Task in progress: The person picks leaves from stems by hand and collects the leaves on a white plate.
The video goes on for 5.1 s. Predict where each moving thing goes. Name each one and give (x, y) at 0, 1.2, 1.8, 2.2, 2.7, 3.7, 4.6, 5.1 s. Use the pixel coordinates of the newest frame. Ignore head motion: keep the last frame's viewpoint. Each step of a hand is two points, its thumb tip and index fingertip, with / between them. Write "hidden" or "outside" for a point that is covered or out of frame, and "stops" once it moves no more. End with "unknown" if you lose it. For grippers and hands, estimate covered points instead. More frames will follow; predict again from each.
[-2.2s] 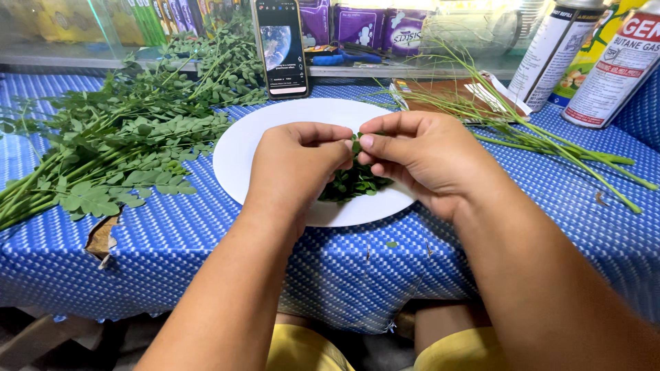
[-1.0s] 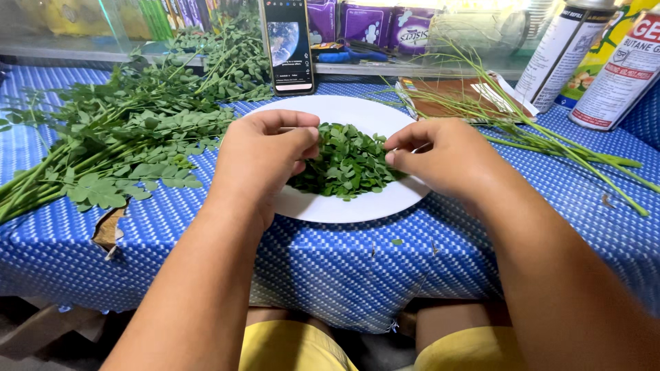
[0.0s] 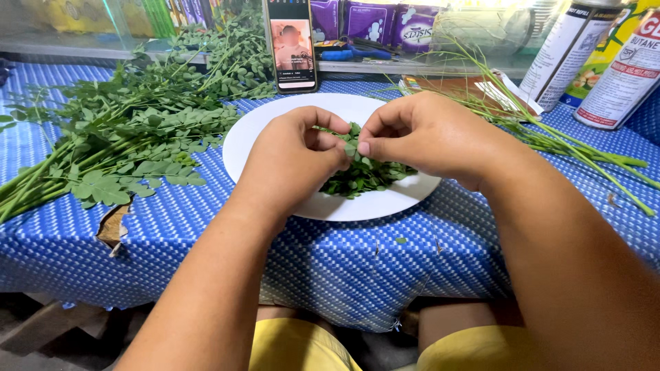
small leafy sprig: (352, 146) (355, 143) (360, 137) (360, 133) (353, 136) (353, 134) (332, 134) (338, 120)
left hand: (344, 155)/(345, 134) (350, 132)/(340, 120) (348, 137)/(343, 122) (346, 133)/(340, 120) (349, 134)/(343, 121) (340, 138)/(333, 127) (310, 140)/(301, 129) (291, 135)/(282, 125)
right hand: (363, 151)/(359, 154) (363, 125)/(354, 133) (368, 129)/(364, 133) (374, 126)/(372, 130) (360, 130)/(347, 124) (373, 129)/(369, 131) (358, 126)/(352, 128) (339, 107)/(335, 99)

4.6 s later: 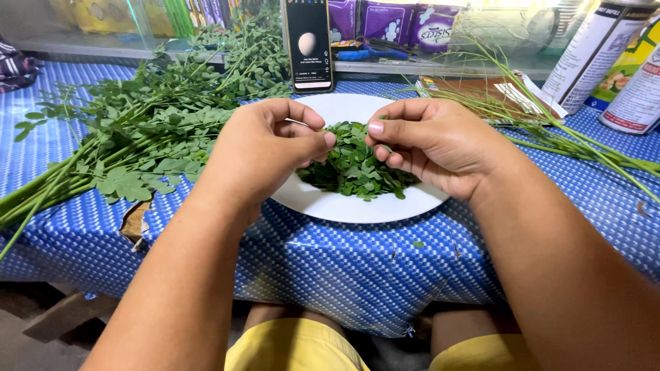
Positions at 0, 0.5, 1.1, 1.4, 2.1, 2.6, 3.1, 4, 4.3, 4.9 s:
pile of loose green leaflets: (354, 165) (354, 165) (354, 165) (354, 165) (354, 165) (354, 165) (366, 156) (358, 152) stops
small leafy sprig: (353, 134) (358, 120) (340, 144) (341, 142) hidden hidden hidden hidden hidden hidden
small leafy sprig: hidden hidden hidden hidden hidden hidden hidden hidden (351, 116) (362, 98)
left hand: (331, 139)/(321, 129) (311, 135)/(303, 125) (330, 140)/(323, 129) (331, 142)/(324, 130) (330, 141)/(323, 132) (338, 139)/(332, 136) (358, 184)/(340, 126) (337, 113)/(343, 104) (343, 104)/(350, 93) (355, 109)/(354, 105)
right hand: (379, 126)/(373, 128) (361, 107)/(356, 99) (349, 144)/(348, 143) (348, 142)/(346, 146) (365, 145)/(368, 143) (454, 120)/(448, 106) (381, 154)/(372, 133) (395, 123)/(377, 104) (377, 125)/(363, 115) (373, 101)/(370, 102)

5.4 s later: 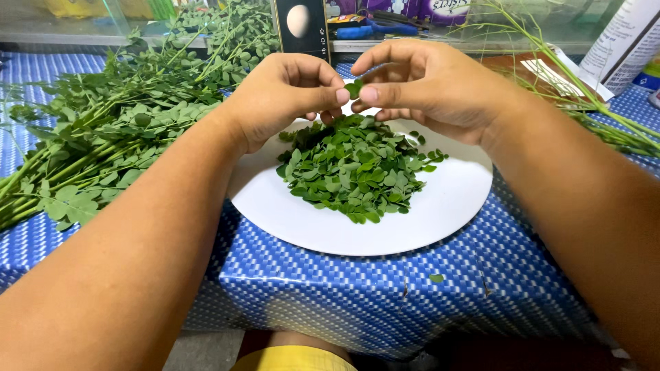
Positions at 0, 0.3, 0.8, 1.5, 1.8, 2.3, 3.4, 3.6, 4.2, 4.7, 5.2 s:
small leafy sprig: hidden hidden hidden hidden hidden hidden hidden (392, 130) (359, 94) (361, 84) (359, 95)
left hand: (345, 101)/(344, 100) (346, 105)/(344, 103) (335, 95)/(333, 98) (350, 96)/(354, 90) (351, 95)/(352, 96) (345, 91)/(345, 96) (347, 107)/(352, 103) (343, 107)/(348, 102) (353, 103)/(351, 99) (346, 89)/(346, 85) (351, 105)/(352, 103)
right hand: (368, 93)/(356, 73) (362, 99)/(360, 97) (380, 84)/(381, 81) (369, 90)/(364, 85) (365, 96)/(362, 89) (372, 89)/(371, 80) (418, 126)/(409, 106) (400, 142)/(384, 123) (373, 106)/(353, 80) (390, 79)/(373, 53) (372, 90)/(360, 84)

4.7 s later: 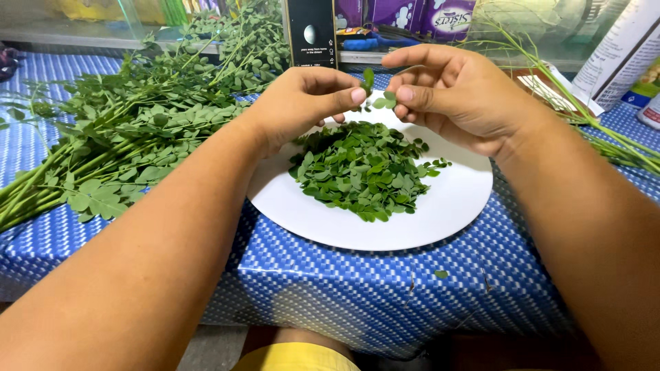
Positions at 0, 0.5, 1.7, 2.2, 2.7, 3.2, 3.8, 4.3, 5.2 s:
small leafy sprig: (376, 93) (374, 103) (379, 96) (379, 93) (366, 96) (370, 95) (366, 97) (360, 99) hidden
left hand: (362, 96)/(361, 94) (367, 112)/(366, 110) (361, 106)/(361, 104) (359, 103)/(358, 100) (359, 103)/(357, 102) (355, 103)/(352, 102) (354, 104)/(353, 104) (358, 107)/(358, 105) (366, 122)/(374, 107)
right hand: (404, 89)/(388, 65) (387, 99)/(375, 93) (399, 98)/(398, 93) (408, 93)/(408, 87) (393, 98)/(388, 84) (393, 102)/(388, 96) (388, 100)/(381, 93) (407, 95)/(404, 95) (355, 208)/(358, 117)

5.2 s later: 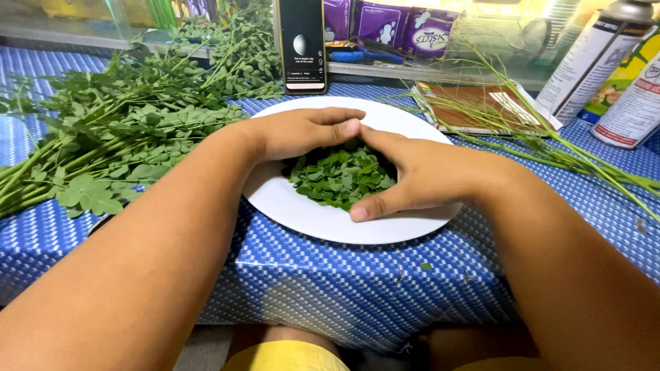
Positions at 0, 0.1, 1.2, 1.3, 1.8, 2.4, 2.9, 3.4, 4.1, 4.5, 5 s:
pile of loose green leaflets: (342, 173) (343, 168) (355, 168) (355, 168) (351, 168) (356, 170) stops
small leafy sprig: hidden hidden hidden hidden hidden hidden hidden hidden (367, 126) (365, 122) (357, 113)
left hand: (358, 130)/(364, 117) (356, 118)/(366, 110) (340, 112)/(347, 101) (339, 112)/(346, 100) (334, 102)/(344, 94) (331, 99)/(339, 98) (332, 90)/(350, 103) (315, 58)/(334, 78) (351, 124)/(354, 97) (350, 131)/(358, 109) (342, 120)/(353, 102)
right hand: (348, 206)/(350, 125) (355, 198)/(342, 127) (401, 88)/(390, 102) (404, 80)/(393, 114) (369, 153)/(355, 114) (392, 99)/(379, 92) (377, 114)/(361, 121) (364, 109)/(343, 117) (373, 112)/(371, 112) (375, 106)/(371, 108) (382, 117)/(371, 102)

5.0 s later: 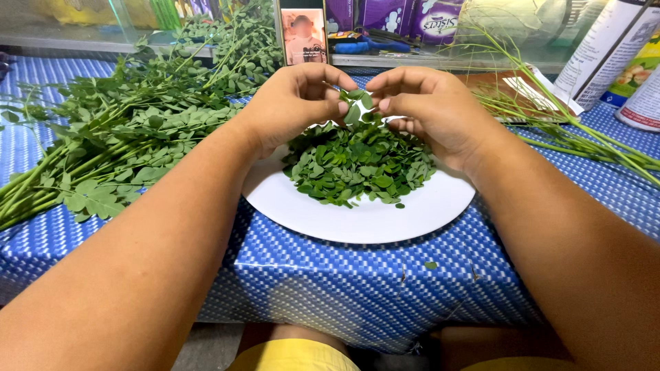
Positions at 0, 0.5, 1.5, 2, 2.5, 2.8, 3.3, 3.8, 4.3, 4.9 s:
small leafy sprig: hidden hidden hidden hidden hidden (365, 125) (367, 105) (372, 109) (372, 108) (379, 103)
left hand: (341, 111)/(352, 92) (342, 106)/(352, 92) (351, 113)/(351, 113) (349, 115)/(349, 116) (341, 112)/(351, 101) (352, 109)/(354, 105) (357, 107)/(359, 109) (357, 109)/(360, 109) (357, 106)/(359, 111) (355, 99)/(354, 101)
right hand: (383, 106)/(371, 91) (378, 95)/(375, 92) (382, 96)/(381, 89) (400, 91)/(401, 85) (385, 134)/(378, 119) (370, 124)/(364, 120) (365, 114)/(363, 99) (370, 114)/(368, 102) (366, 113)/(367, 105) (381, 110)/(386, 101)

